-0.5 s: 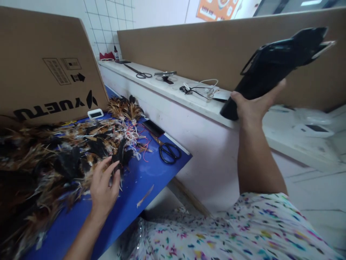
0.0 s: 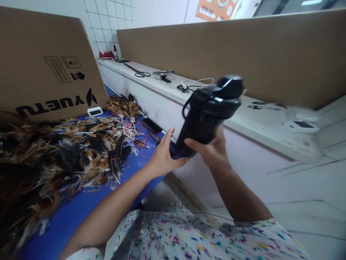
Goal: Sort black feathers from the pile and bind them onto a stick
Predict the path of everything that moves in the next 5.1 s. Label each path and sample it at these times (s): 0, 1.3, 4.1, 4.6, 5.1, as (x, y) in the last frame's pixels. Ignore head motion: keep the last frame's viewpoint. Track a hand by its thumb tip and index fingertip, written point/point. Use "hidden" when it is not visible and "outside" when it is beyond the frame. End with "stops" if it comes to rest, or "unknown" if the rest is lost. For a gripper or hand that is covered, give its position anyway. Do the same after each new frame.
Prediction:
black shaker bottle body: (197, 131) (161, 157) (191, 192) (178, 189) (165, 156)
black bottle lid with loop: (217, 98) (172, 146) hidden hidden (227, 141)
left hand: (186, 159)/(174, 129) (165, 167)/(153, 147) (122, 137)/(123, 121) (117, 154)/(124, 124) (164, 183)/(147, 141)
right hand: (183, 138)/(202, 117) (164, 160)/(165, 122) unknown

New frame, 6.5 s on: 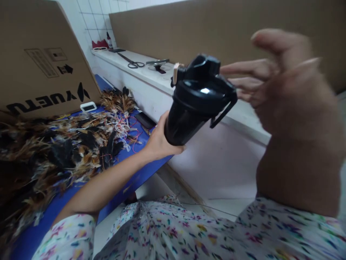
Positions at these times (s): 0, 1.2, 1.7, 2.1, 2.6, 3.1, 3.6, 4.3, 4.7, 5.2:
black shaker bottle body: (185, 120) (250, 66) (255, 66) (222, 104) (222, 104) (222, 104) (222, 104) hidden hidden hidden
black bottle lid with loop: (204, 85) (284, 20) (287, 25) (287, 26) hidden hidden hidden hidden hidden hidden
left hand: (185, 147)/(174, 109) (245, 96)/(233, 64) (253, 96)/(236, 64) (204, 128)/(210, 121) (131, 177)/(133, 181) (127, 183)/(132, 168) (114, 169)/(116, 156) (100, 160)/(104, 152) (101, 160)/(102, 164) (103, 160)/(103, 164)
right hand: (260, 65)/(248, 39) (261, 108)/(281, 95) (258, 109)/(281, 95) (263, 112)/(268, 105) (159, 148)/(157, 146) (142, 166)/(140, 154) (122, 158)/(126, 144) (109, 154)/(108, 146) (112, 144)/(112, 145) (117, 141)/(118, 142)

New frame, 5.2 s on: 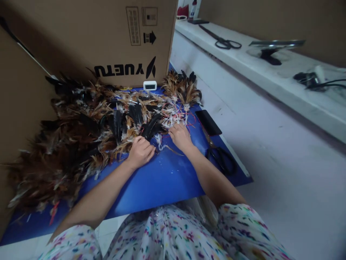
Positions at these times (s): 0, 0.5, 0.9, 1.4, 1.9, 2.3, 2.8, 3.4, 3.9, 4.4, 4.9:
small brown feather bunch: hidden hidden hidden hidden (185, 124) (183, 123) (177, 127) (176, 130) (174, 131) (172, 132) (165, 132)
small dark feather: hidden hidden (150, 143) (146, 142) (147, 142) (145, 140) (105, 143) (44, 134) hidden hidden hidden
red string: hidden hidden hidden (172, 143) (172, 143) (172, 143) (172, 143) (172, 143) (170, 140) (167, 137) (164, 135)
left hand: (155, 148)/(152, 151) (153, 146)/(154, 146) (153, 144)/(152, 146) (152, 143)/(148, 148) (151, 144)/(149, 150) (150, 144)/(148, 151) (111, 145)/(113, 153) (45, 142)/(33, 140) (164, 140)/(163, 141) (168, 140)/(168, 145) (156, 141)/(157, 143)
right hand: (169, 132)/(169, 133) (166, 134)/(164, 136) (156, 147)/(153, 146) (183, 129)/(184, 128) (185, 125)/(185, 126) (182, 125)/(183, 120) (175, 131)/(175, 128) (173, 132)/(173, 129) (170, 133)/(174, 132) (168, 135)/(171, 133) (168, 137)/(171, 130)

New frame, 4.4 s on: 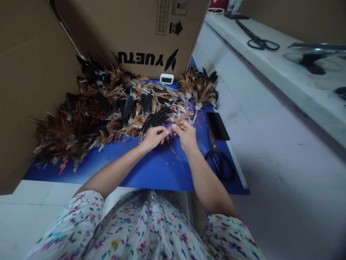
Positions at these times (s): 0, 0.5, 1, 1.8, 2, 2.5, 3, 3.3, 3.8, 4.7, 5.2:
small brown feather bunch: (176, 124) (169, 123) (157, 121) (155, 123) (158, 126) (156, 122) (156, 121) (157, 122) (157, 123) (157, 122) (159, 126)
red string: (171, 130) (169, 128) (178, 123) (167, 127) (161, 130) (158, 128) (146, 133) (146, 133) (146, 133) (146, 133) (155, 127)
white string scrap: (163, 133) (163, 133) (163, 133) (163, 133) (163, 133) (163, 133) (163, 133) (164, 135) (165, 133) (180, 120) hidden
left hand: (170, 131)/(169, 136) (159, 130)/(160, 132) (146, 128)/(146, 132) (146, 128)/(145, 133) (148, 131)/(147, 135) (145, 129)/(146, 132) (146, 129)/(147, 131) (146, 129)/(147, 131) (146, 129)/(147, 131) (147, 130)/(148, 132) (150, 132)/(150, 134)
right hand: (171, 125)/(175, 125) (171, 128)/(176, 122) (205, 118)/(210, 117) (178, 129)/(175, 126) (163, 135)/(162, 128) (175, 128)/(172, 128) (170, 128)/(171, 130) (166, 131)/(168, 133) (171, 129)/(172, 130) (182, 125)/(185, 119) (168, 127)/(167, 132)

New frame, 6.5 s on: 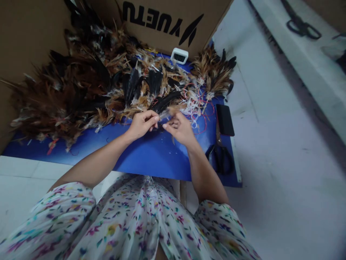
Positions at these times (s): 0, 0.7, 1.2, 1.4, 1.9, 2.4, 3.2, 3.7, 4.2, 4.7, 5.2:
small brown feather bunch: (170, 111) (169, 107) (166, 109) (165, 107) (163, 104) (163, 98) (162, 98) (165, 103) (164, 102) (172, 110) (174, 118)
red string: (188, 118) (190, 122) (199, 122) stops
left hand: (162, 117)/(157, 123) (159, 115)/(155, 120) (155, 112)/(153, 116) (153, 111)/(151, 115) (152, 106)/(148, 113) (150, 105)/(148, 110) (150, 107)/(148, 111) (152, 110)/(150, 111) (152, 110)/(150, 111) (161, 116)/(156, 117) (163, 120)/(159, 122)
right hand: (163, 124)/(165, 114) (198, 110)/(194, 112) (214, 107)/(209, 109) (219, 107)/(213, 108) (235, 111)/(228, 111) (224, 113)/(225, 106) (220, 126)/(222, 120) (177, 131)/(177, 132) (183, 130)/(184, 129) (169, 117)/(173, 118) (163, 117)/(166, 120)

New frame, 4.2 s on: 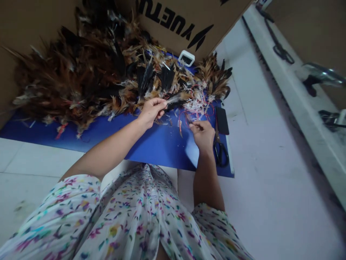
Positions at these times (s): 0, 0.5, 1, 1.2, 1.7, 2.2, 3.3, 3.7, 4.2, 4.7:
small brown feather bunch: (180, 97) (188, 105) (188, 112) (188, 113) (189, 114) (187, 116) (190, 111) (184, 96) (177, 86) (178, 87)
left hand: (166, 103)/(166, 104) (176, 109)/(171, 110) (179, 113)/(172, 115) (179, 114)/(172, 117) (180, 116)/(172, 118) (179, 115)/(172, 118) (182, 115)/(173, 120) (177, 107)/(170, 111) (175, 101)/(167, 106) (173, 103)/(167, 107)
right hand: (191, 125)/(192, 125) (184, 110)/(186, 113) (178, 110)/(179, 113) (177, 111)/(178, 114) (178, 112)/(179, 114) (179, 112)/(179, 115) (180, 112)/(178, 119) (179, 113)/(177, 114) (172, 122)/(170, 124) (180, 114)/(179, 117)

